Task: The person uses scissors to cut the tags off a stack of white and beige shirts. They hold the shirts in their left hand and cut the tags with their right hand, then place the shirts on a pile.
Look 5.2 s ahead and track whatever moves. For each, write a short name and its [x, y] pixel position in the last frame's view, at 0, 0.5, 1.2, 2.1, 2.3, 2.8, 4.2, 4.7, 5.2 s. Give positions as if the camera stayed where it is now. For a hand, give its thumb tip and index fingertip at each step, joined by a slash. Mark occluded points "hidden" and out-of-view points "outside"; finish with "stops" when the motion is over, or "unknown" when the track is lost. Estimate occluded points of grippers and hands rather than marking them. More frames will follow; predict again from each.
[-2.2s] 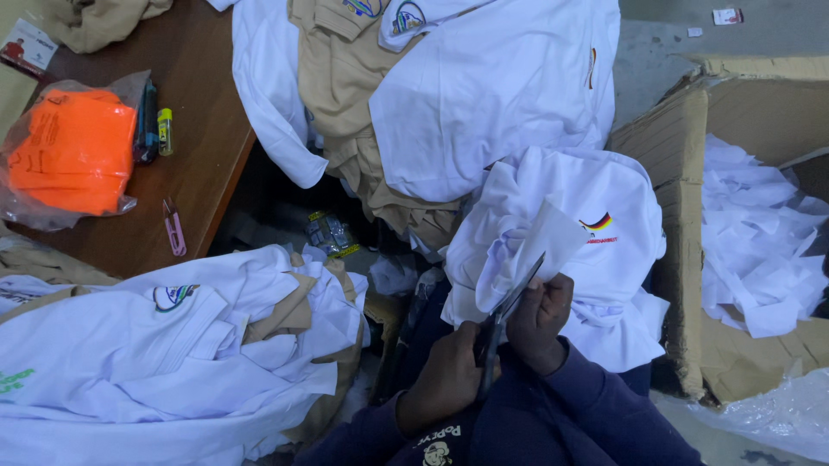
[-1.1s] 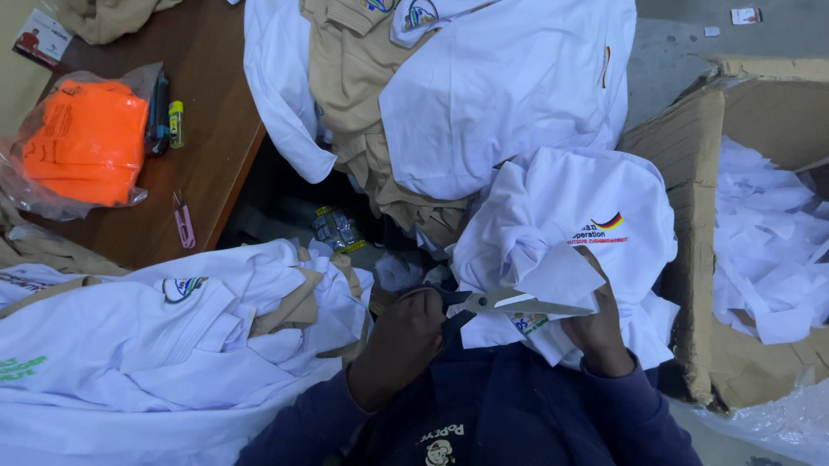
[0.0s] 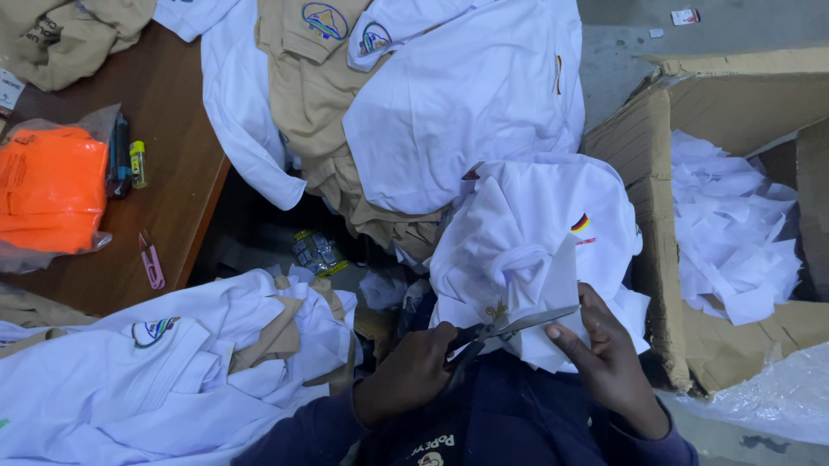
black-handled scissors: [490, 331] [489, 336] [479, 328] [484, 321] [487, 307] [457, 335] [482, 354] [491, 352] [491, 352]
white embroidery backing piece: [557, 295] [543, 301] [531, 307] [522, 305] [520, 297] [546, 330] [605, 312] [588, 314] [585, 313]
left hand: [472, 363]/[457, 343] [464, 386]/[463, 359] [465, 374]/[457, 353] [468, 372]/[460, 343] [464, 369]/[457, 349] [406, 354]/[407, 349] [437, 383]/[439, 360] [449, 382]/[449, 361] [446, 380]/[447, 364]
right hand: [551, 326]/[540, 301] [524, 341]/[518, 320] [502, 348]/[498, 339] [496, 349]/[508, 355] [508, 344]/[508, 339] [554, 293]/[509, 314] [580, 332]/[586, 288] [572, 349]/[579, 287] [564, 350]/[578, 285]

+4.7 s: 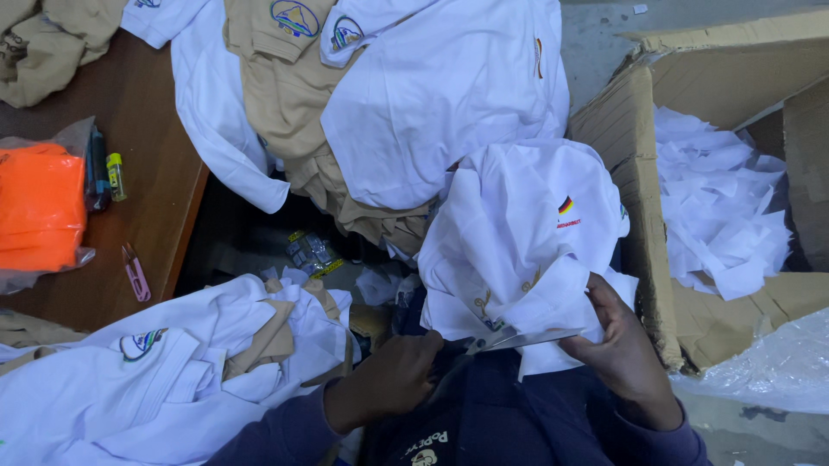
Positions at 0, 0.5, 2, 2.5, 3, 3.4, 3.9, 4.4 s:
black-handled scissors: [478, 344] [478, 345] [490, 340] [485, 293] [456, 219] [421, 217] [427, 179] [473, 212]
white embroidery backing piece: [557, 304] [554, 304] [526, 306] [553, 297] [751, 262] stops
left hand: [438, 377]/[437, 356] [434, 375]/[435, 359] [467, 369]/[464, 341] [474, 330]/[457, 316] [476, 271]/[469, 255] [455, 257]/[444, 244] [457, 219]/[451, 215] [479, 225]/[473, 216]
right hand: [557, 337]/[561, 274] [549, 338]/[561, 272] [514, 340]/[516, 300] [530, 320]/[528, 281] [689, 234]/[728, 219] [550, 297]/[550, 291] [618, 234]/[641, 231] [512, 305]/[513, 285]

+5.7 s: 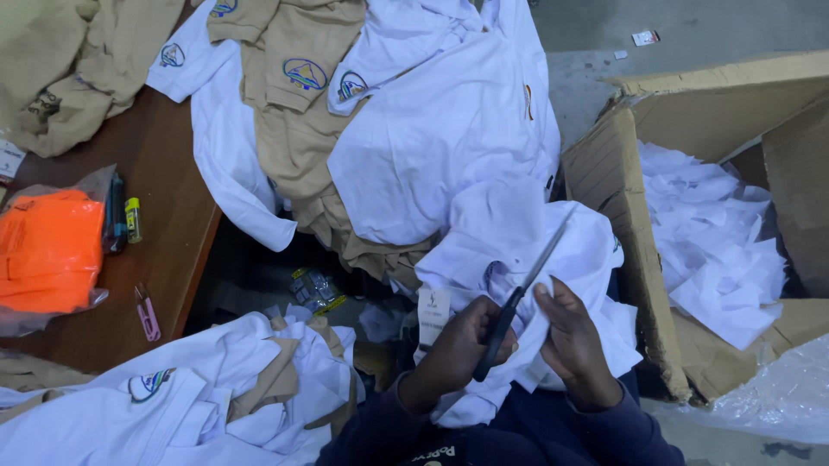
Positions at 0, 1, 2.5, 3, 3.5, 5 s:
black-handled scissors: [521, 290] [506, 302] [490, 254] [398, 241] [443, 247] [450, 202]
white embroidery backing piece: hidden hidden [570, 298] [526, 276] [553, 294] [545, 286]
left hand: [515, 341]/[507, 322] [532, 360]/[525, 332] [517, 310]/[505, 276] [455, 283]/[431, 243] [488, 295]/[468, 273] [483, 262]/[471, 236]
right hand: [539, 292]/[523, 275] [564, 320]/[592, 285] [610, 277]/[618, 258] [507, 355]/[492, 345] [577, 281]/[562, 294] [534, 354]/[517, 338]

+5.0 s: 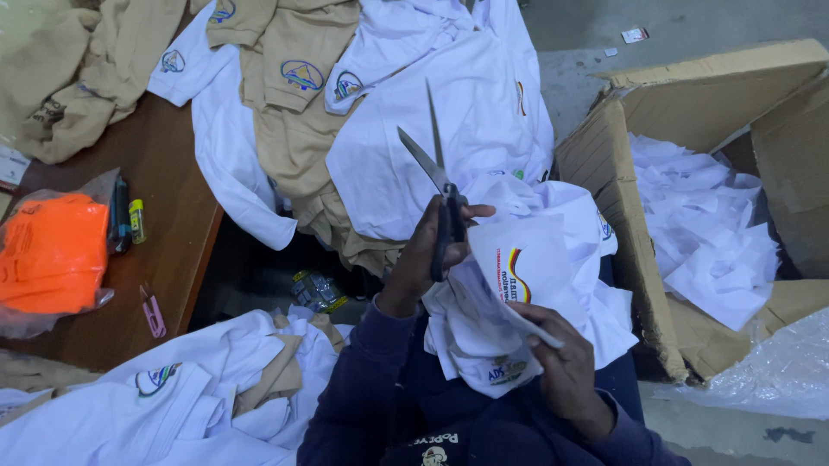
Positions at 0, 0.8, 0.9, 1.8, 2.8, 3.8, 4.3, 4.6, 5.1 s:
black-handled scissors: [446, 188] [540, 190] [537, 180] [455, 365] [497, 335] [529, 297] [523, 280] [502, 199] [477, 149]
white polo shirt with embroidered logos: [528, 282] [525, 279] [522, 281] [504, 264] [504, 261] [510, 248] [516, 250] [527, 263] [545, 269]
white embroidery backing piece: [540, 265] [527, 287] [528, 285] [558, 258] [579, 279] [580, 303] [571, 298] [589, 304] [711, 246]
left hand: [479, 244]/[467, 219] [507, 245]/[503, 218] [505, 235]/[500, 214] [431, 413]/[429, 396] [485, 387]/[479, 369] [523, 354]/[503, 322] [511, 326]/[500, 305] [510, 238]/[484, 217] [509, 193]/[492, 182]
right hand: [532, 332]/[515, 319] [530, 320]/[525, 333] [535, 318]/[532, 331] [544, 304]/[556, 287] [554, 325]/[558, 349] [549, 335]/[562, 364] [543, 337]/[568, 360] [582, 321]/[578, 295] [726, 237]/[696, 247]

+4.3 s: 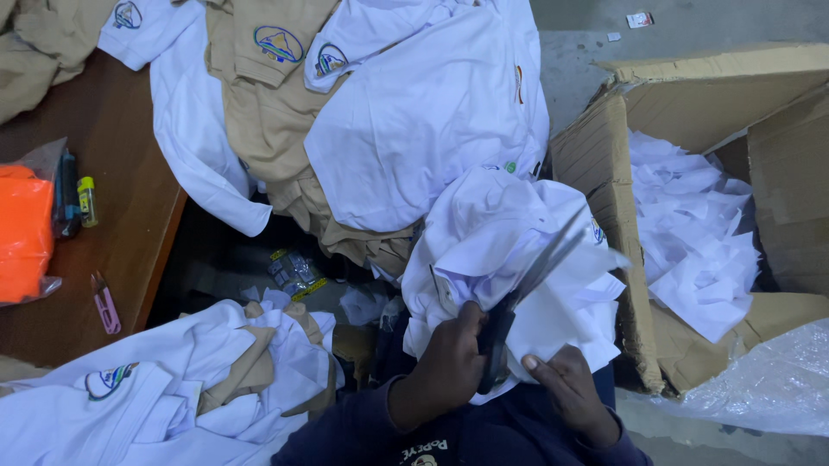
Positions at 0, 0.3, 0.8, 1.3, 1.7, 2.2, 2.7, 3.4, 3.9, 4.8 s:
black-handled scissors: [512, 300] [497, 215] [473, 153] [409, 257] [431, 268] [480, 274] [461, 356] [478, 324] [474, 319] [437, 361]
white polo shirt with embroidered logos: [508, 274] [519, 286] [536, 290] [524, 284] [513, 286] [510, 275] stops
white embroidery backing piece: [560, 317] [576, 320] [704, 266] hidden hidden hidden hidden hidden hidden hidden
white embroidery backing piece: hidden hidden hidden [555, 245] [496, 224] [488, 234] [525, 241] [525, 266] [527, 275] [555, 333]
left hand: [496, 349]/[485, 325] [503, 259]/[475, 232] [504, 204]/[486, 190] [474, 291]/[454, 274] [464, 307]/[446, 300] [458, 317]/[445, 298] [437, 403]/[433, 388] [461, 373]/[451, 355] [456, 372]/[448, 350] [410, 398]/[402, 379]
right hand: [527, 357]/[551, 382] [567, 338]/[565, 308] [722, 261]/[688, 265] [590, 271]/[591, 265] [503, 230]/[527, 217] [461, 309]/[460, 293] [549, 259]/[527, 269] [515, 306]/[507, 329] [508, 320]/[511, 333] [539, 330]/[544, 304]

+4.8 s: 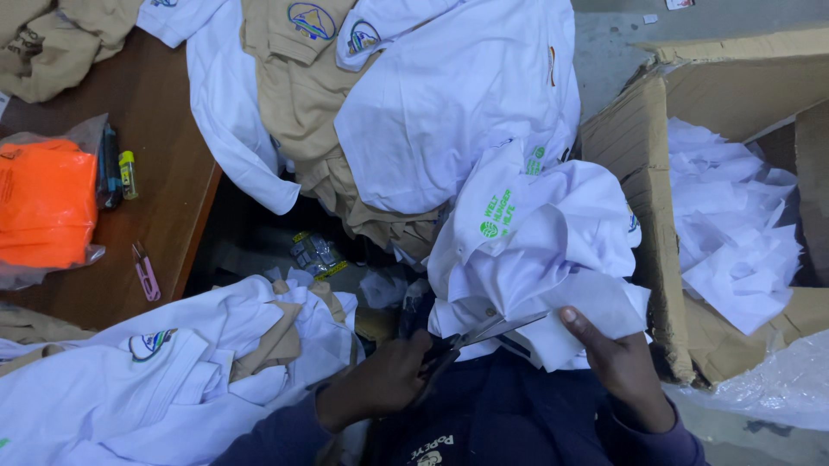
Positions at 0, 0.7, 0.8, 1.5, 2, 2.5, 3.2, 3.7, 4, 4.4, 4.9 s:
black-handled scissors: [462, 340] [479, 339] [481, 341] [499, 342] [515, 327] [543, 189] [493, 286] [527, 317] [502, 340] [494, 333] [508, 309]
white polo shirt with embroidered logos: [538, 252] [536, 249] [536, 248] [537, 251] [541, 250] [562, 266] [546, 254] [538, 260] [540, 258] stops
white embroidery backing piece: [586, 315] [585, 330] [587, 332] [569, 353] [551, 355] [769, 246] hidden hidden hidden hidden hidden
small white backing scrap: hidden hidden hidden hidden hidden [577, 220] [569, 263] [582, 258] [576, 250] [568, 252] [556, 281]
left hand: [435, 376]/[428, 358] [441, 371]/[434, 354] [443, 372]/[435, 356] [462, 373]/[462, 354] [482, 354]/[477, 335] [537, 234]/[525, 207] [498, 338]/[494, 317] [510, 376]/[498, 358] [480, 388]/[469, 372] [475, 384]/[465, 365] [497, 357]/[486, 334]
right hand: [570, 311]/[574, 286] [573, 327]/[577, 299] [573, 330]/[576, 301] [555, 353]/[554, 335] [535, 362]/[537, 325] [745, 250]/[798, 240] [577, 263]/[569, 260] [599, 256]/[587, 268] [599, 250]/[572, 254] [588, 255]/[560, 252] [556, 286]/[546, 315]

